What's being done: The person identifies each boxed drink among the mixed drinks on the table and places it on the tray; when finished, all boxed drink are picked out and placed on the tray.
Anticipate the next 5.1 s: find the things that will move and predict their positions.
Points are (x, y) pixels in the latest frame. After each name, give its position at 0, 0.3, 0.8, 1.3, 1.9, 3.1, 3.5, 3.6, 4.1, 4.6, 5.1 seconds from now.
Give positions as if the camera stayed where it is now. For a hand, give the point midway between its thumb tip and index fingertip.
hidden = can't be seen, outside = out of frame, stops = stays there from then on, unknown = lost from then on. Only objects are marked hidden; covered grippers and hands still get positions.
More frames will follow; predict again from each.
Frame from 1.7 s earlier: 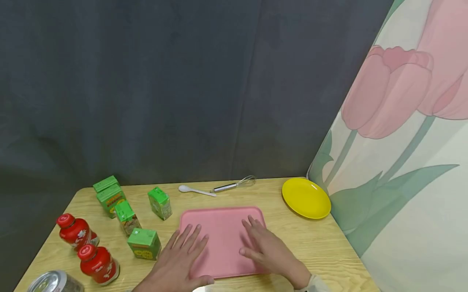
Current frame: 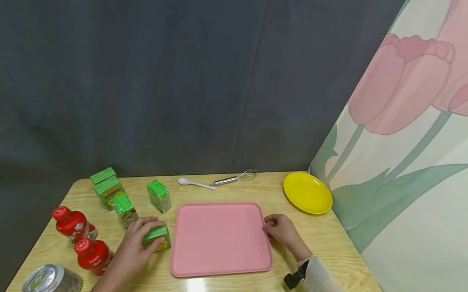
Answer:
green drink carton with yellow flowers: (157, 237) (159, 238) (189, 216) (243, 206) (248, 210) stops
green drink carton with pale picture: (159, 196) (159, 196) (159, 196) (159, 196) (159, 196) (168, 190) (168, 192) (168, 191) (168, 192) (169, 195) (184, 197)
left hand: (169, 232) (171, 232) (203, 213) (255, 204) (260, 204) (176, 184) (175, 186) (175, 186) (176, 187) (178, 187) (194, 191)

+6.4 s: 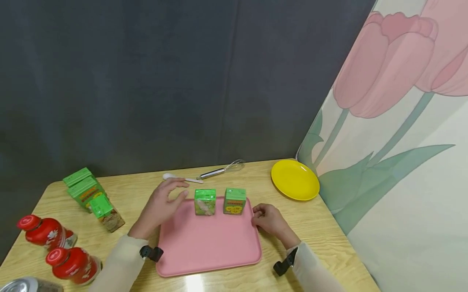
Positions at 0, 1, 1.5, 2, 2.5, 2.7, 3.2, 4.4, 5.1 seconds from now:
green drink carton with red-brown picture: (107, 213) (104, 207) (125, 205) (130, 206) (137, 208) (137, 207) (153, 202) (179, 204) (178, 202)
left hand: (194, 190) (114, 196) (129, 199) (137, 199) (145, 200) (145, 201) (159, 194) (189, 201) (126, 177)

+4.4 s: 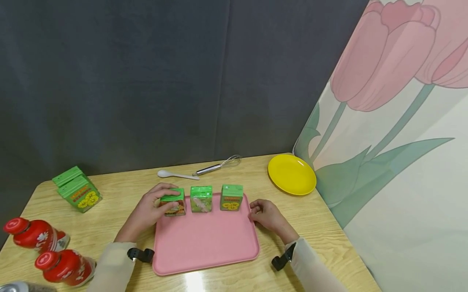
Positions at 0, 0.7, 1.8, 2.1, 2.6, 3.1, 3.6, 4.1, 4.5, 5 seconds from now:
green drink carton with yellow flowers: (80, 194) (80, 194) (91, 188) (89, 186) (110, 190) (131, 205) (134, 207) (143, 213) (187, 223) (228, 222)
left hand: (185, 199) (118, 175) (95, 179) (93, 182) (118, 184) (136, 194) (141, 198) (155, 206) (201, 218) (242, 219)

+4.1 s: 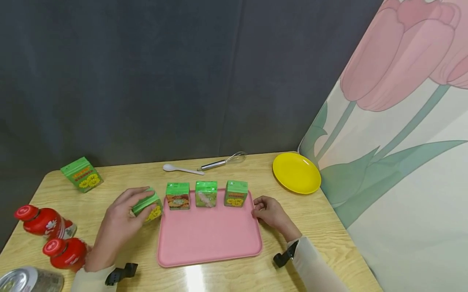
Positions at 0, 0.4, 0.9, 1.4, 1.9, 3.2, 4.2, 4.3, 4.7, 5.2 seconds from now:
green drink carton with yellow flowers: (148, 207) (192, 217) (232, 218) stops
green drink carton with yellow flowers: (82, 175) (82, 175) (82, 175) (82, 175) (82, 175) (82, 175) (84, 173) (84, 173) (103, 180) (119, 188)
left hand: (161, 200) (206, 214) (246, 216) (250, 217) (250, 216) (109, 159) (89, 170) (91, 170) (105, 176) (124, 180)

